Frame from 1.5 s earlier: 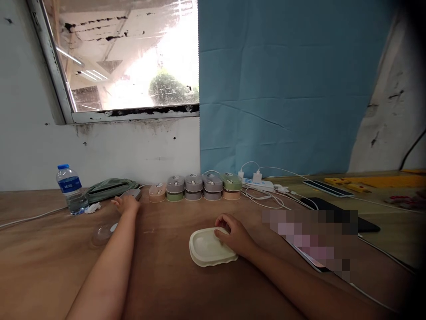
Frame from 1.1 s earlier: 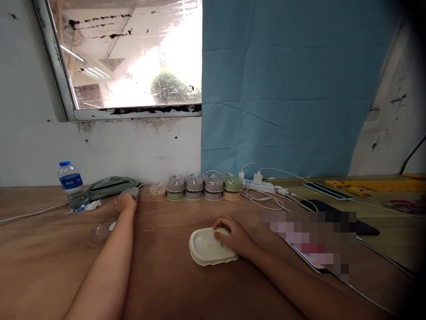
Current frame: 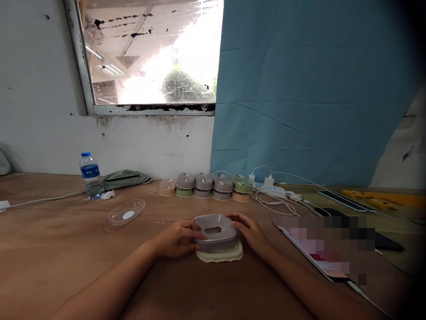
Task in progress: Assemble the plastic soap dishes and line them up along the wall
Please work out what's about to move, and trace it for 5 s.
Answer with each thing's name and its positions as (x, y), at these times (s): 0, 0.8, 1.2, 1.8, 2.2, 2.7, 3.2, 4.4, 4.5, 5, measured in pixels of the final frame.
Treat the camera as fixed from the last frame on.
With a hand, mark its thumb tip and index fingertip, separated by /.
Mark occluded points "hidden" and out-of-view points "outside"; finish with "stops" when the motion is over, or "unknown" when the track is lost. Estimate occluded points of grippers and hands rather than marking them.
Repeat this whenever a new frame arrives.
cream soap dish base: (220, 254) (220, 254) (220, 254) (220, 254) (220, 254) (220, 254) (220, 254) (220, 254) (220, 254) (220, 245)
gray slotted soap dish insert: (216, 231) (222, 240) (223, 242) (222, 243) (217, 244) stops
clear lid with sticker: (126, 212) (126, 212) (126, 212) (132, 211) (183, 215) (195, 234) (211, 234) (219, 234) (219, 235) (221, 237)
left hand: (199, 250)/(209, 240) (205, 255)/(216, 247) (204, 261)/(216, 249) (141, 213)/(127, 202) (170, 206)/(197, 203) (192, 252)/(191, 199) (207, 273)/(199, 209) (203, 252)/(201, 219) (203, 251)/(202, 221) (202, 254)/(201, 222)
right hand: (232, 222)/(226, 217) (235, 227)/(229, 224) (231, 228)/(226, 224) (231, 228)/(225, 225) (226, 227)/(222, 227) (231, 229)/(227, 223) (223, 266)/(225, 217) (232, 253)/(224, 219) (232, 253)/(223, 221) (233, 255)/(222, 223)

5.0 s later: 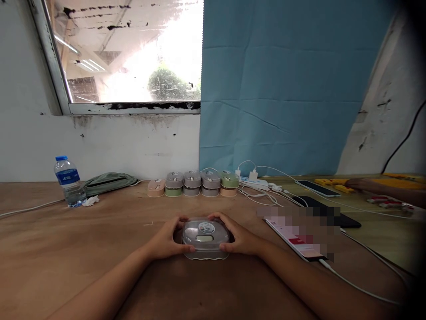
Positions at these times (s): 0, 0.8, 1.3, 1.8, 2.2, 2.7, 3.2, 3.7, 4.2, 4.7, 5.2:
cream soap dish base: (206, 242) (206, 242) (204, 238) (202, 236) (201, 236) (199, 237) (198, 245) (201, 241) (206, 249) (187, 208) (128, 181)
gray slotted soap dish insert: (206, 243) (205, 242) (203, 236) (202, 235) (202, 235) (202, 236) (200, 244) (204, 238) (207, 240) (150, 205) (116, 184)
clear lid with sticker: (206, 234) (206, 234) (203, 228) (202, 227) (202, 227) (202, 228) (201, 236) (204, 227) (206, 227) (168, 199) (146, 183)
left hand: (191, 252)/(190, 220) (191, 254)/(191, 221) (189, 244)/(188, 215) (186, 242)/(186, 214) (187, 243)/(185, 213) (188, 244)/(187, 213) (183, 256)/(184, 224) (187, 257)/(190, 214) (182, 247)/(193, 219) (170, 210)/(172, 206) (127, 191)/(120, 195)
right hand: (220, 249)/(210, 219) (220, 257)/(209, 219) (215, 249)/(208, 215) (212, 247)/(206, 214) (214, 250)/(207, 214) (214, 251)/(207, 216) (215, 264)/(204, 223) (219, 246)/(209, 220) (225, 236)/(208, 220) (223, 207)/(211, 214) (218, 214)/(212, 221)

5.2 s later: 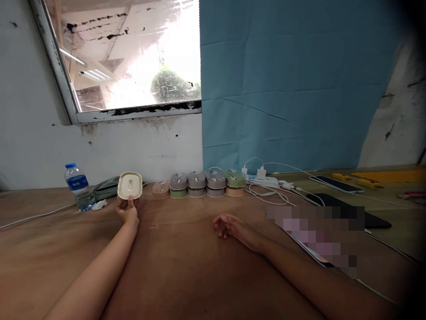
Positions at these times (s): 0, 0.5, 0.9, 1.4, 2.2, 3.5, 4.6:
cream soap dish base: (130, 186) (145, 176) hidden hidden hidden hidden hidden
gray slotted soap dish insert: (120, 188) (139, 179) (156, 178) (162, 183) (160, 185) stops
clear lid with sticker: (150, 187) (135, 177) (155, 175) (162, 178) stops
left hand: (131, 195)/(125, 199) (144, 184)/(132, 182) (157, 185)/(151, 176) (159, 188)/(160, 178) (149, 194)/(144, 192) (170, 230)/(169, 233) (167, 224)/(164, 228)
right hand: (221, 217)/(216, 224) (224, 219)/(219, 224) (224, 217)/(219, 223) (223, 226)/(219, 225) (229, 213)/(229, 217) (232, 233)/(236, 235) (230, 231)/(234, 235)

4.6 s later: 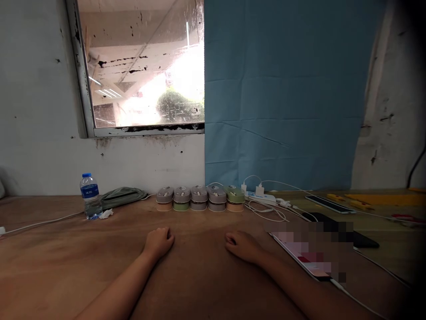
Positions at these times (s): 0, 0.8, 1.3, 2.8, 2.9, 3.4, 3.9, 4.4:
gray slotted soap dish insert: (164, 197) (164, 197) (167, 195) (204, 251) (203, 251) (204, 247) (162, 221) (137, 206)
clear lid with sticker: (164, 192) (164, 192) (166, 191) (215, 232) (218, 226) (222, 230) stops
left hand: (172, 234)/(169, 239) (171, 226)/(166, 217) (171, 198)/(162, 190) (188, 269)/(195, 222) (189, 270)/(198, 235) (195, 259)/(194, 238) unknown
right hand: (231, 244)/(235, 247) (227, 243)/(231, 248) (228, 244)/(231, 250) (224, 245)/(221, 220) (221, 235)/(223, 216) (223, 235)/(228, 220) (222, 241)/(227, 224) (221, 241)/(227, 224)

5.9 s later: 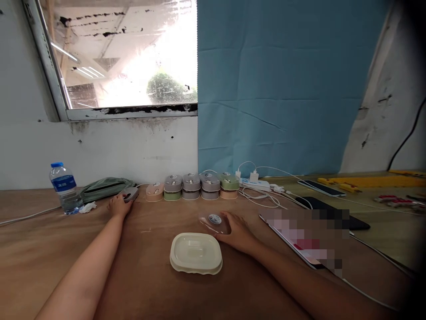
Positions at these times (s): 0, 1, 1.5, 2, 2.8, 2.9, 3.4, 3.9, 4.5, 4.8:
cream soap dish base: (196, 252) (196, 252) (196, 252) (196, 252) (196, 252) (196, 252) (196, 252) (195, 252) (198, 247) (204, 236)
clear lid with sticker: (214, 223) (209, 224) (185, 214) (110, 221) (106, 217) stops
pink soap dish: (154, 193) (154, 193) (154, 193) (154, 193) (154, 193) (154, 193) (155, 191) (154, 202) (187, 221) (189, 225)
clear lid with sticker: (154, 188) (154, 188) (154, 188) (154, 188) (154, 188) (154, 188) (155, 186) (153, 196) (189, 215) (190, 217)
left hand: (132, 200)/(125, 196) (188, 263)/(201, 268) (172, 235)/(175, 236) (109, 231)/(111, 232) (133, 222)/(133, 212) (146, 218)/(146, 207) (160, 198)/(147, 189) (156, 213)/(144, 199) (175, 240)/(172, 204) (175, 249)/(189, 241)
right hand: (214, 233)/(220, 212) (228, 213)/(216, 224) (226, 209)/(215, 222) (214, 226)/(215, 228) (214, 233)/(214, 233) (214, 232)/(213, 232) (214, 237)/(213, 234) (214, 277)/(202, 227) (216, 269)/(210, 221) (216, 250)/(216, 212)

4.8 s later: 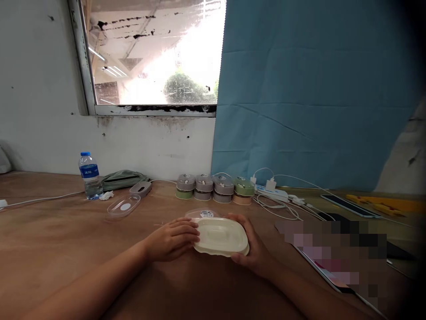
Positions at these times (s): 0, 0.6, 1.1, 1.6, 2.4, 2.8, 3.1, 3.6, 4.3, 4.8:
cream soap dish base: (220, 237) (162, 188) (160, 189) stops
pink soap dish: (202, 216) (202, 216) (202, 216) (202, 216) (211, 234) (212, 241) stops
clear lid with sticker: (204, 213) (204, 213) (204, 213) (204, 213) (206, 223) (192, 218) (187, 217) (174, 207) (127, 202) (127, 203)
left hand: (189, 246)/(204, 240) (166, 204)/(166, 201) (161, 194)/(160, 195) (164, 195)/(164, 190) (199, 235)/(196, 212) (180, 208)/(182, 212) (174, 210)/(175, 205) (169, 220)/(176, 221) (123, 211)/(125, 210) (127, 213)/(127, 208)
right hand: (231, 253)/(232, 215) (232, 233)/(234, 210) (229, 240)/(227, 216) (228, 243)/(221, 225) (227, 242)/(224, 218) (228, 249)/(219, 227) (229, 246)/(225, 238) stops

